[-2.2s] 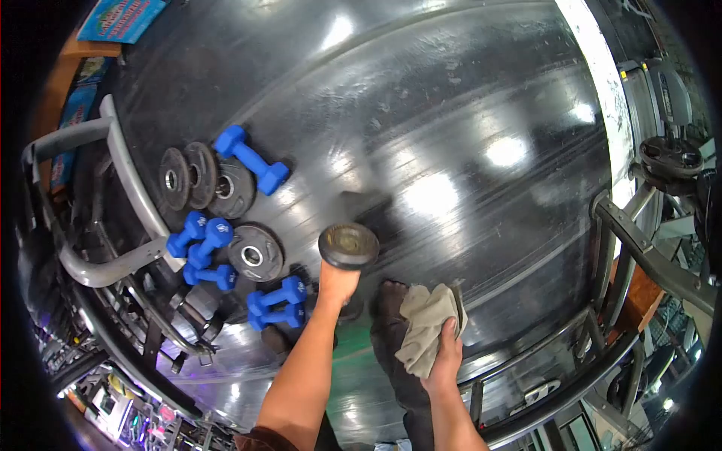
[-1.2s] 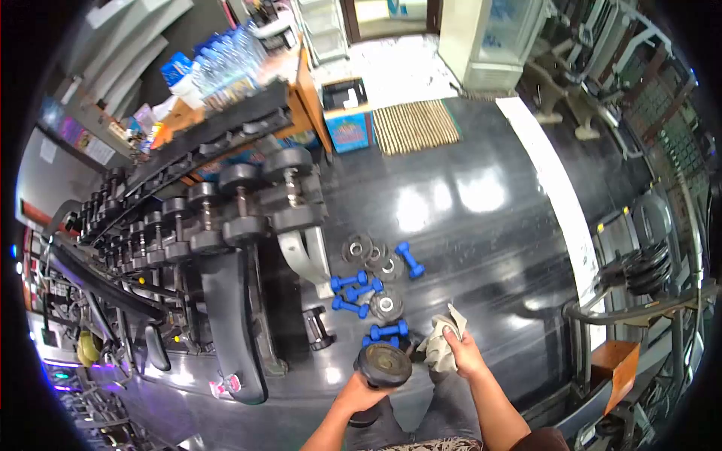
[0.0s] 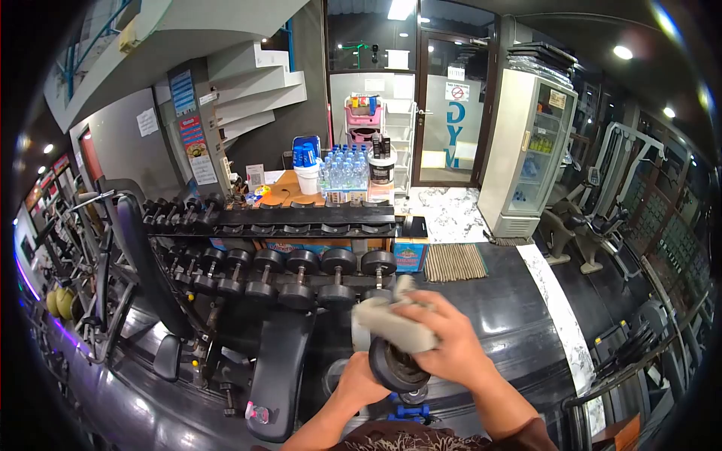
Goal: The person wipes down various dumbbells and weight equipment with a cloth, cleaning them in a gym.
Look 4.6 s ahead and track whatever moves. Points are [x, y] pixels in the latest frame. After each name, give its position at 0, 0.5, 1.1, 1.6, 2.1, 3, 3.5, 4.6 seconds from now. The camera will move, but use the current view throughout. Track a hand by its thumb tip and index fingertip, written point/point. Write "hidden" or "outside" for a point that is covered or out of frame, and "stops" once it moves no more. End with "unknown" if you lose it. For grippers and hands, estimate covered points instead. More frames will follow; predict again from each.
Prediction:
grey-beige cleaning cloth: [394, 320] [377, 397] [355, 343] [341, 341] [343, 402] [376, 310] [352, 277] [339, 202]
black dumbbell with worn brassy end caps: [378, 371] [337, 369] [337, 382] [346, 394] [354, 359] [325, 350] [313, 320] [312, 197]
left hand: [404, 375]/[398, 354] [361, 363]/[362, 345] [367, 377]/[364, 349] [380, 386]/[382, 363] [371, 380]/[380, 365] [343, 347]/[343, 327] [327, 314]/[326, 294] [310, 189]/[309, 200]
right hand: [406, 347]/[400, 316] [400, 395]/[377, 388] [356, 362]/[373, 343] [329, 390]/[337, 344] [370, 404]/[360, 398] [356, 302]/[356, 304] [330, 282]/[341, 286] [336, 220]/[333, 214]

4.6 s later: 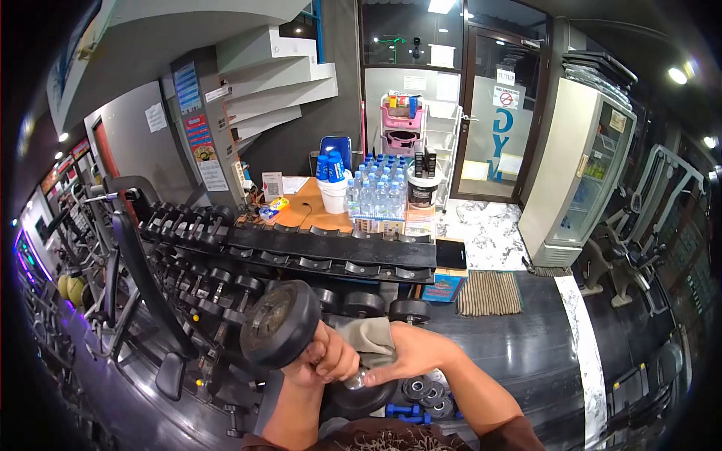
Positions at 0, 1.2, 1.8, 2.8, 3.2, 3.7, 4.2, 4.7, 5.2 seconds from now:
grey-beige cleaning cloth: [370, 337] [348, 334] [401, 298] [374, 298] [388, 301] [412, 236] [423, 243] [425, 243] [421, 250]
black dumbbell with worn brassy end caps: [318, 355] [281, 316] [284, 326] [337, 321] [358, 273] [385, 238] [411, 248] [416, 260] [414, 256]
left hand: [313, 346]/[315, 354] [264, 286]/[281, 309] [238, 292]/[260, 314] [349, 316]/[344, 308] [371, 259]/[369, 263] [392, 220]/[387, 225] [417, 233]/[415, 235] [423, 242]/[420, 246] [421, 239]/[415, 243]
right hand: [363, 383]/[359, 352] [346, 372]/[343, 355] [377, 326]/[378, 310] [384, 296]/[362, 303] [387, 263]/[377, 281] [410, 230]/[409, 236] [421, 241]/[422, 243] [422, 240]/[424, 242] [416, 248]/[418, 249]

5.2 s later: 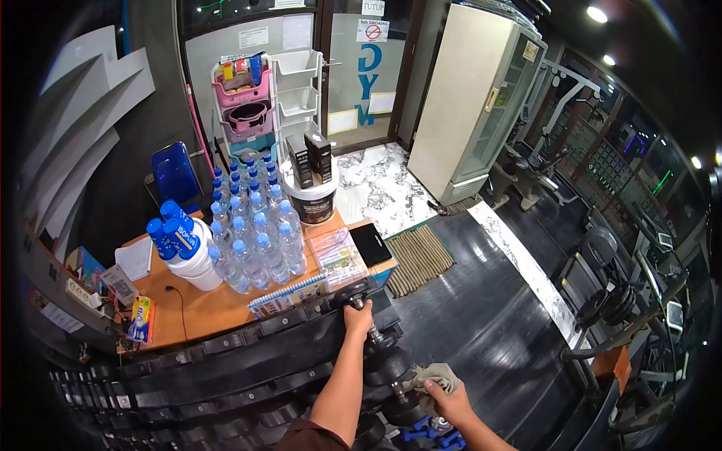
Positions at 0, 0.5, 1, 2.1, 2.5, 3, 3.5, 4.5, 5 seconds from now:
grey-beige cleaning cloth: [433, 380] [482, 419] outside outside outside [532, 430] [513, 436] [525, 436] [576, 442]
black round-head dumbbell: hidden hidden hidden [462, 445] [462, 445] [462, 445] [460, 448] outside outside
left hand: [369, 301]/[359, 305] [432, 400]/[419, 388] outside outside outside outside [483, 440]/[472, 437] outside outside
right hand: [427, 383]/[424, 377] [485, 412]/[474, 407] [517, 433]/[504, 435] outside outside [543, 419]/[531, 423] [529, 425]/[515, 428] [539, 425]/[525, 429] outside/[572, 448]

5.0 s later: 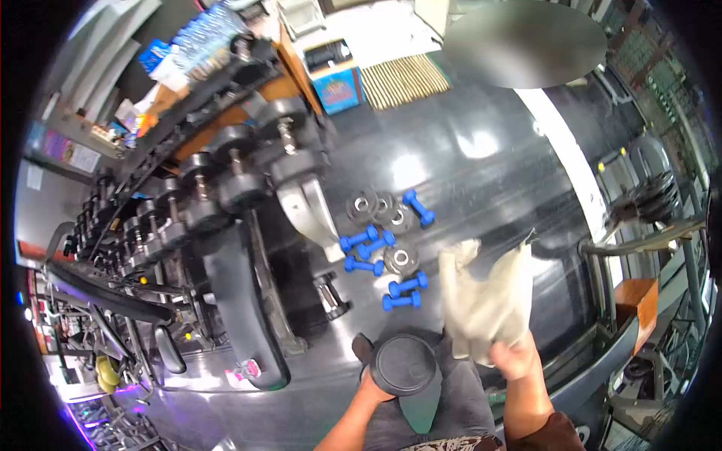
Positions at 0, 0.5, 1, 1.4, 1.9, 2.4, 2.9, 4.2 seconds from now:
grey-beige cleaning cloth: [487, 299] hidden hidden hidden hidden hidden [46, 292] [35, 225]
black round-head dumbbell: [391, 372] [323, 398] [230, 418] [221, 417] [207, 388] [172, 324] [180, 277] [176, 237]
left hand: [411, 380]/[409, 355] outside outside outside [145, 439]/[136, 416] [101, 359]/[80, 314] [114, 282]/[108, 252] [81, 240]/[80, 208]

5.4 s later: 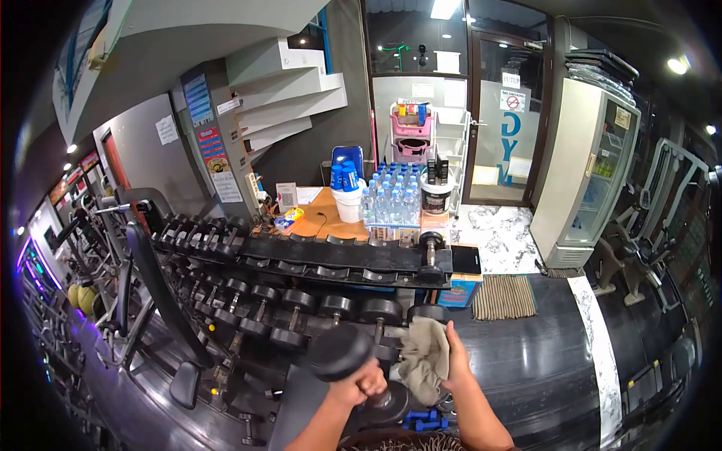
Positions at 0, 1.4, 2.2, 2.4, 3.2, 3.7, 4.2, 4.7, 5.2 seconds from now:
grey-beige cleaning cloth: [422, 360] [369, 402] [356, 316] [350, 300] [404, 245] [406, 247] [408, 256] [405, 258] [406, 274]
black round-head dumbbell: [361, 377] [337, 366] [323, 325] [320, 297] [360, 247] [379, 251] stops
left hand: [364, 364]/[367, 374] [324, 364]/[338, 365] [320, 306]/[327, 317] [316, 268]/[317, 284] [363, 223]/[360, 231] [386, 234]/[382, 240] [389, 240]/[386, 245] [389, 243]/[376, 241] [389, 272]/[399, 267]
right hand: [449, 324]/[422, 327] [387, 341]/[365, 348] [352, 339]/[354, 329] [341, 312]/[352, 312] [439, 229]/[428, 230] [439, 234]/[426, 235] [430, 247]/[422, 248] [426, 248]/[417, 251] [432, 256]/[415, 256]

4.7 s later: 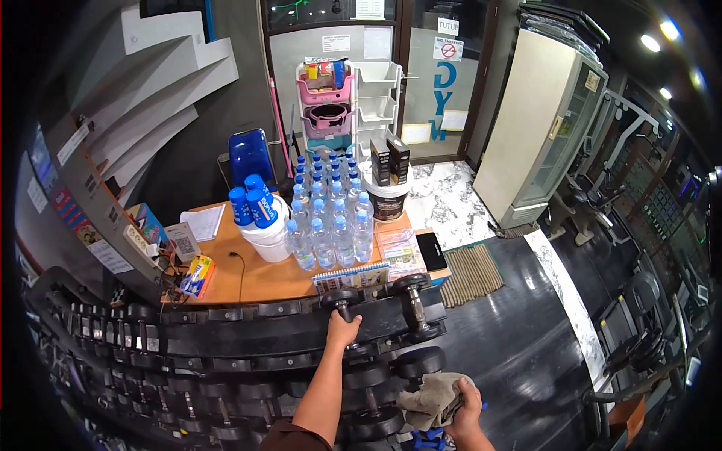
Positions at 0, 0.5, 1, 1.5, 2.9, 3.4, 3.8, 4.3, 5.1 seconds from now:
grey-beige cleaning cloth: [432, 400] [454, 440] outside outside outside outside outside outside outside
left hand: [360, 318]/[335, 311] [428, 445]/[428, 417] outside outside unknown
right hand: [464, 380]/[444, 379] [494, 418]/[464, 417] outside outside unknown

